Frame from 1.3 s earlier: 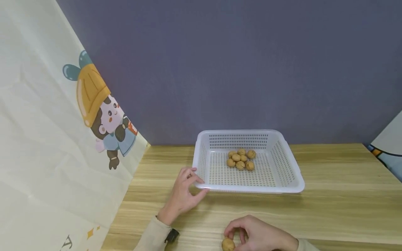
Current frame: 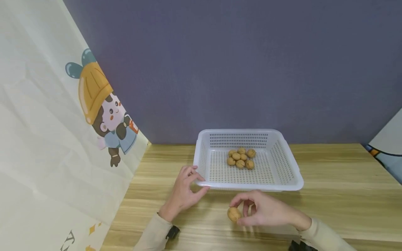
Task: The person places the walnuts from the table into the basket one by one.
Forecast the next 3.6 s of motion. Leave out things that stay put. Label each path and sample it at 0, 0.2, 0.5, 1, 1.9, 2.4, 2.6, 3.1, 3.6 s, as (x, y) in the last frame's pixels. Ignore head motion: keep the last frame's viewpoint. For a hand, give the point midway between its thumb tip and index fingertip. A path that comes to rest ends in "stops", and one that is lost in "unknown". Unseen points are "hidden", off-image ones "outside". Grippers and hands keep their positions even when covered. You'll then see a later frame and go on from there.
light brown walnut: (234, 214) (235, 205) (238, 189) (237, 157) (246, 137) (248, 150) (250, 155) stops
right hand: (236, 219) (237, 210) (241, 193) (241, 159) (248, 138) (250, 150) (252, 154) (254, 157) (254, 151)

